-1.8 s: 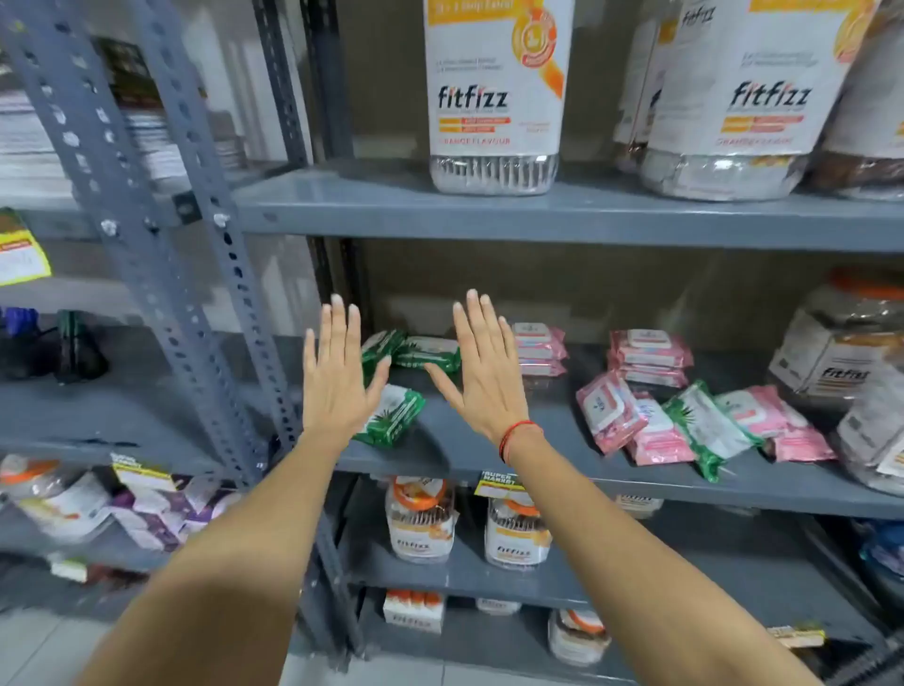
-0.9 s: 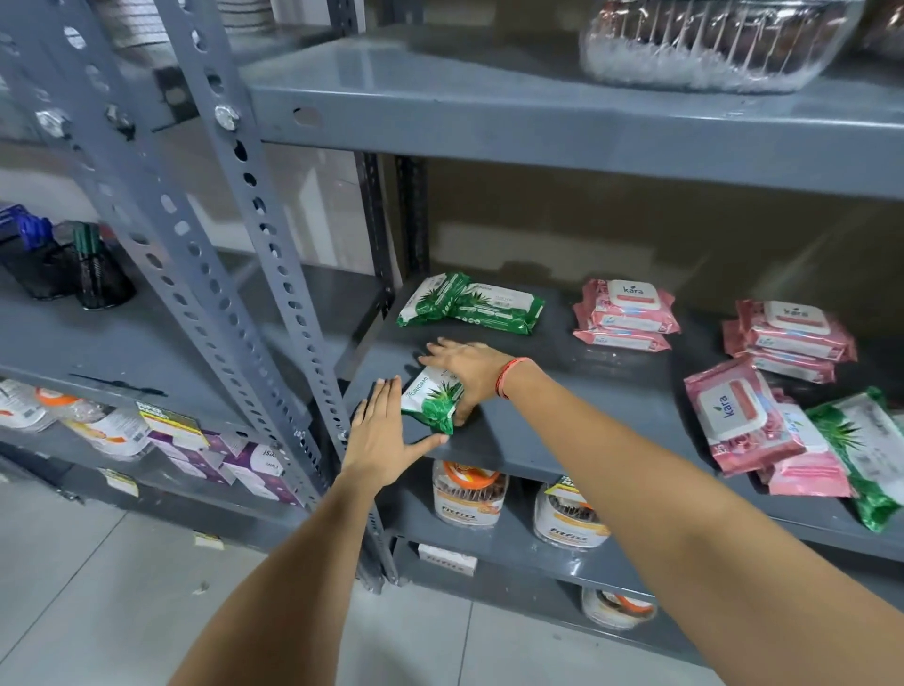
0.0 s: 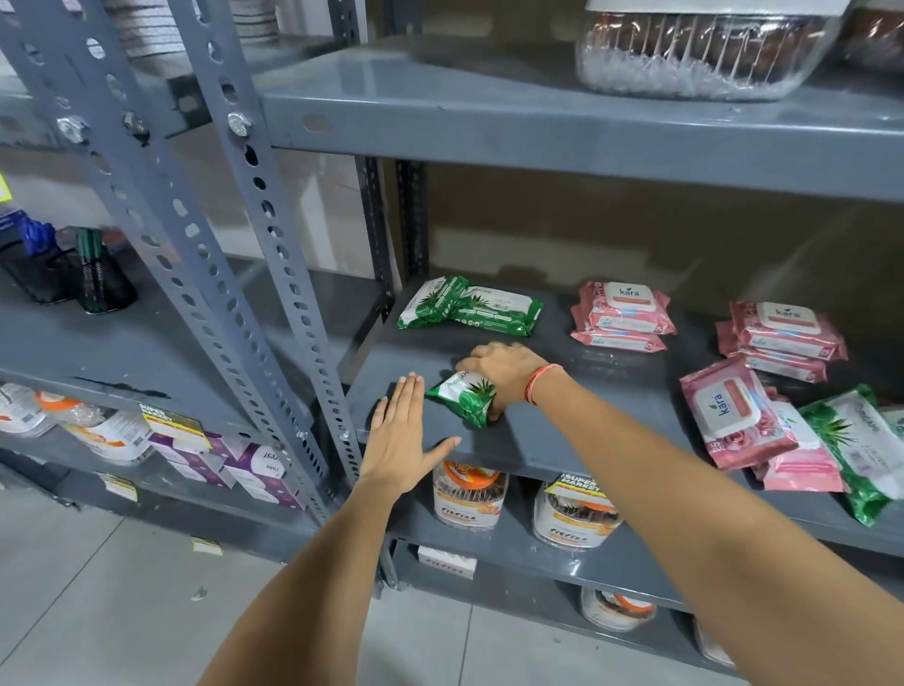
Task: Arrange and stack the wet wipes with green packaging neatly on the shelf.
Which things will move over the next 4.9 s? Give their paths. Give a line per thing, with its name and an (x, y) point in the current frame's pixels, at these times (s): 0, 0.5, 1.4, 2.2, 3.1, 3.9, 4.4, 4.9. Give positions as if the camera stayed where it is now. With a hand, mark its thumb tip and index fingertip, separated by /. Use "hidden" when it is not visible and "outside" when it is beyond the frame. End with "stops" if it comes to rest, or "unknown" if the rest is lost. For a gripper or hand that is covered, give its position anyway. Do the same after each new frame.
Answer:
green wet wipes pack: (859, 447) (859, 447) (859, 447) (859, 447) (856, 448) (875, 378) (587, 333) (481, 361)
left hand: (457, 434)/(413, 377) (462, 452)/(414, 386) (465, 452)/(410, 390) (497, 442)/(455, 379) (674, 500)/(665, 447) (655, 470)/(646, 416) (493, 449)/(450, 380) (456, 463)/(404, 399)
right hand: (492, 419)/(457, 362) (461, 413)/(462, 355) (447, 396)/(473, 358) (518, 391)/(540, 353) (872, 457)/outside outside (603, 330)/(627, 326) (497, 359)/(522, 353)

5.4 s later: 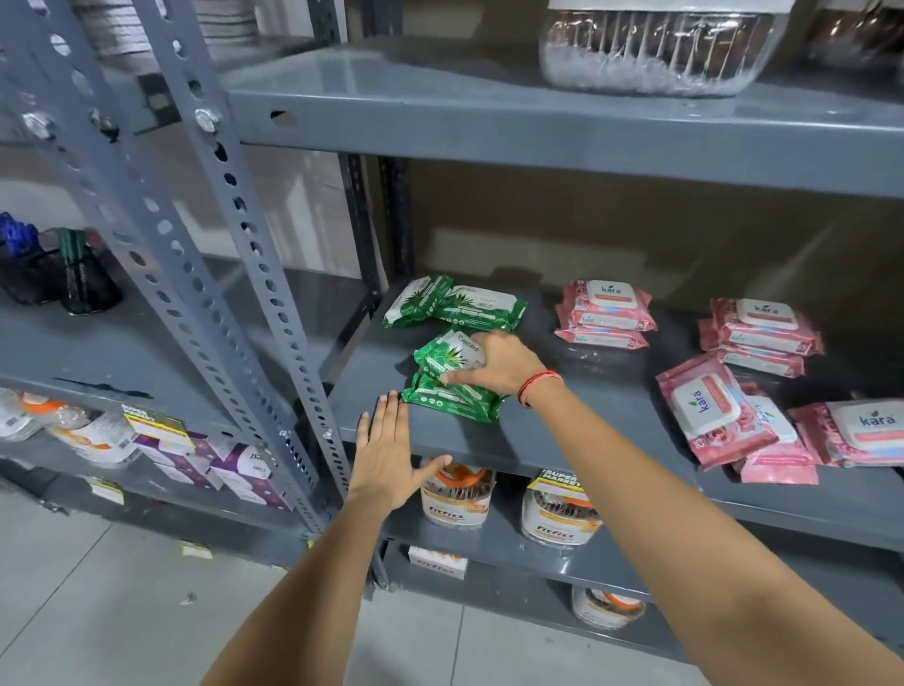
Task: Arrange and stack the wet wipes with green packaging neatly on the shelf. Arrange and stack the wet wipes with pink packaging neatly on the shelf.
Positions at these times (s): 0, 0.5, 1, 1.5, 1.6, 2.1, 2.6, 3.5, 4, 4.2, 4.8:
pink wet wipes pack: (712, 407) (712, 407) (712, 407) (712, 407) (712, 407) (712, 407) (716, 408) (625, 413) (638, 419) stops
left hand: (448, 454)/(396, 396) (447, 454)/(397, 396) (447, 454)/(397, 397) (447, 454)/(396, 400) (447, 454)/(396, 400) (473, 461)/(422, 401) (576, 483)/(552, 420) (567, 476)/(548, 414) (564, 473)/(548, 415) stops
right hand: (442, 376)/(476, 339) (442, 384)/(472, 337) (451, 399)/(443, 340) (445, 396)/(457, 337) (444, 396)/(458, 338) (472, 376)/(497, 322) (652, 405)/(695, 370) (591, 415)/(639, 396) (619, 442)/(593, 395) (598, 424)/(608, 385) (601, 432)/(616, 382)

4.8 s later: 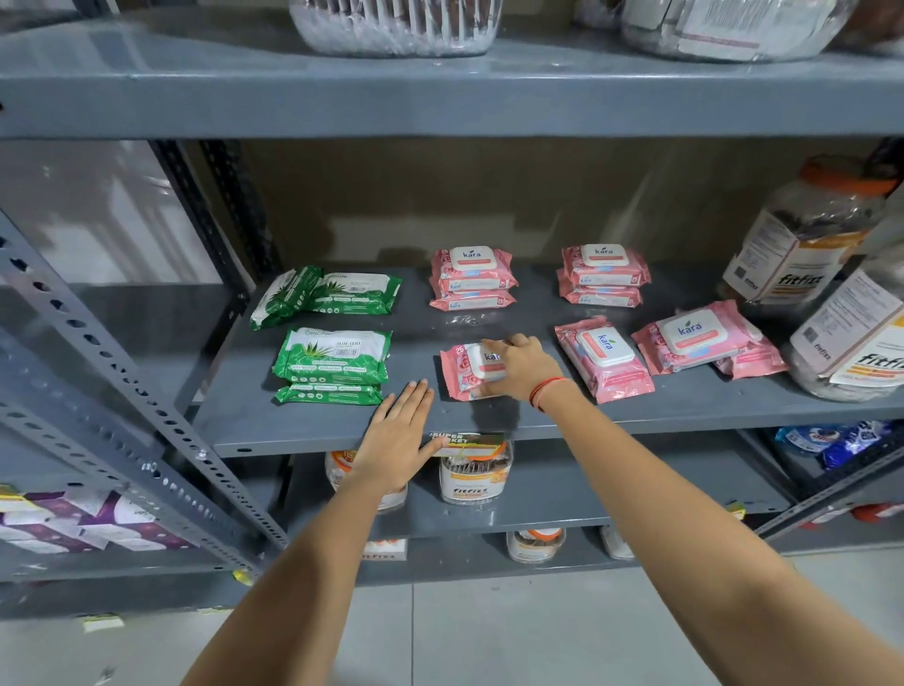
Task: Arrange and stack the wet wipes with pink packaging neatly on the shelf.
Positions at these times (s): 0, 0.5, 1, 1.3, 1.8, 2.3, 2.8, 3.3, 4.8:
pink wet wipes pack: (603, 358) (603, 358) (604, 357) (599, 352) (560, 322) (488, 338) (488, 339) (491, 347) (494, 343)
pink wet wipes pack: (695, 335) (695, 335) (695, 335) (695, 335) (695, 335) (695, 335) (695, 335) (695, 335) (678, 342)
left hand: (446, 432)/(428, 382) (453, 437)/(428, 383) (453, 435)/(428, 382) (455, 435)/(428, 385) (459, 446)/(429, 384) (459, 452)/(430, 383) (460, 452)/(429, 384) (461, 452)/(429, 384) (589, 427)/(584, 383)
right hand: (478, 387)/(487, 339) (468, 384)/(485, 338) (555, 352)/(597, 324) (569, 367)/(616, 333) (535, 330)/(576, 310) (475, 356)/(514, 315) (489, 366)/(494, 320) (504, 368)/(488, 310) (699, 369)/(689, 311)

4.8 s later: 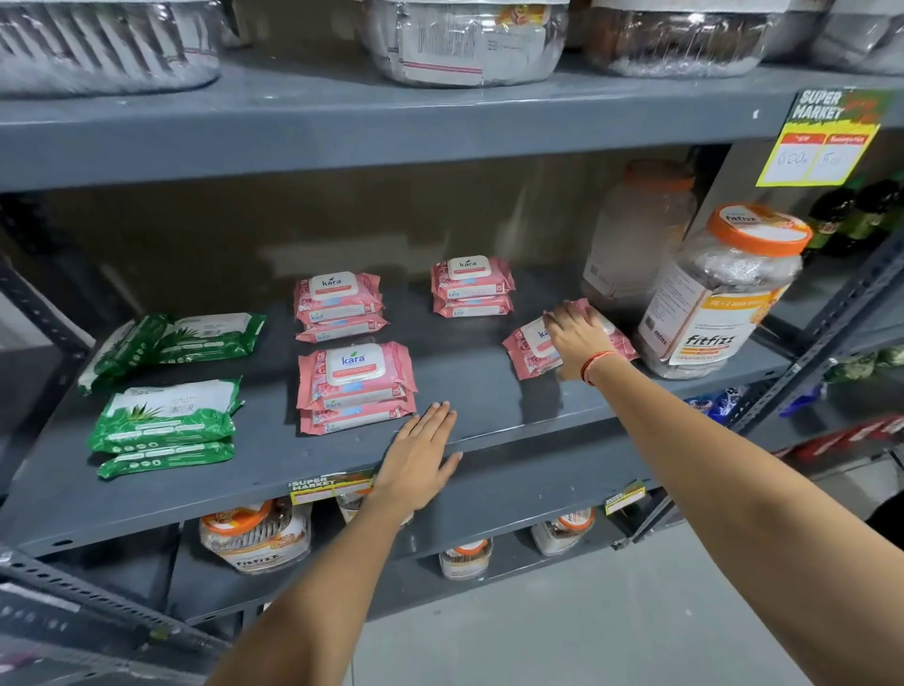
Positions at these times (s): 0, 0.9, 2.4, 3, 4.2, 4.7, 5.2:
pink wet wipes pack: (544, 344) (504, 367) (513, 377) stops
pink wet wipes pack: (613, 339) (613, 339) (571, 329) (527, 340) (513, 347) (527, 346) (527, 346)
left hand: (459, 444)/(452, 400) (457, 440)/(452, 399) (465, 452)/(451, 404) (466, 455)/(450, 406) (458, 454)/(447, 410) (244, 481)/(246, 474) (142, 523)/(108, 488)
right hand: (561, 369)/(547, 314) (502, 393)/(497, 339) (554, 328)/(589, 330) (518, 350)/(560, 321) (521, 375)/(495, 315) (310, 363)/(293, 318) (144, 468)/(131, 378)

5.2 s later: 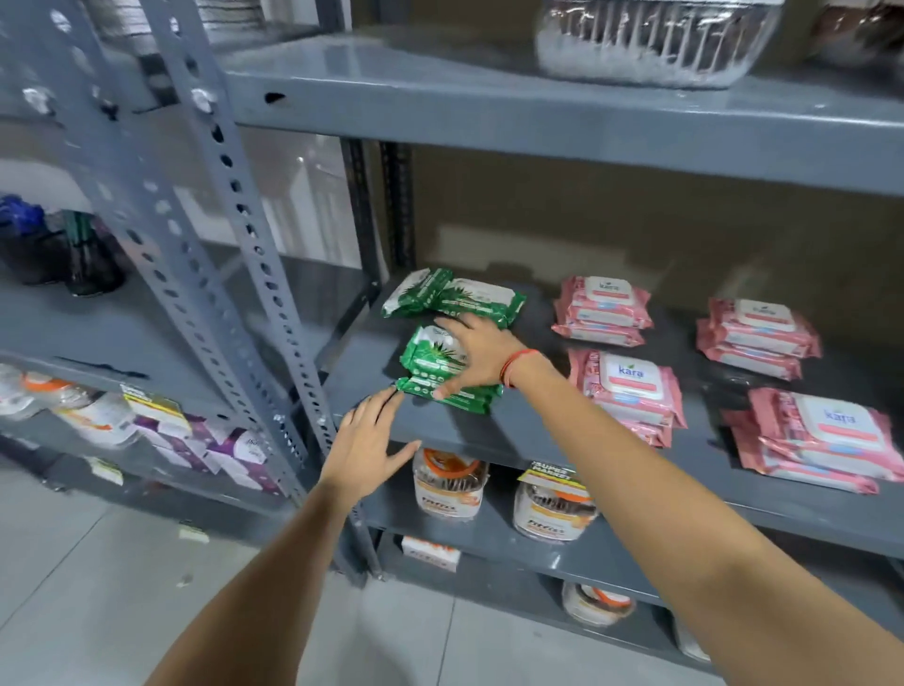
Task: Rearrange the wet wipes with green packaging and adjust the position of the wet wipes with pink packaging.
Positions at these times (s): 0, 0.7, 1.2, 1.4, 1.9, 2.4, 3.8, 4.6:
green wet wipes pack: (415, 291) (415, 291) (413, 292) (406, 295) (408, 297) (434, 262) (471, 285) (470, 291)
left hand: (418, 439)/(395, 398) (420, 440)/(397, 411) (413, 460)/(376, 383) (414, 464)/(375, 384) (413, 460)/(380, 385) (416, 462)/(375, 388) (416, 473)/(379, 410) (410, 491)/(380, 401)
right hand: (436, 397)/(439, 318) (434, 405)/(438, 324) (417, 312)/(441, 286) (397, 321)/(415, 273) (402, 318)/(415, 271) (418, 285)/(460, 237) (448, 317)/(469, 262) (470, 325)/(465, 269)

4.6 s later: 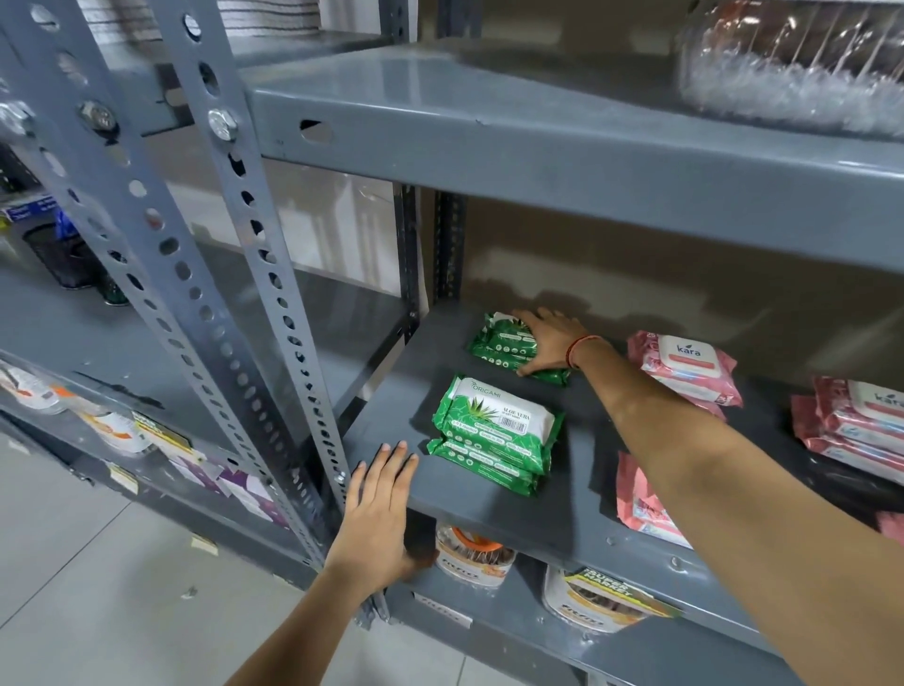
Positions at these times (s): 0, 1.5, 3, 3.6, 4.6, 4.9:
left hand: (432, 576)/(407, 460) (442, 556)/(407, 461) (441, 551)/(410, 451) (470, 577)/(433, 487) (600, 642)/(584, 539) outside/(733, 599)
right hand: (517, 377)/(515, 311) (462, 386)/(495, 312) (465, 468)/(487, 399) (478, 459)/(525, 371) (668, 535)/(708, 472) (831, 595)/(902, 537)

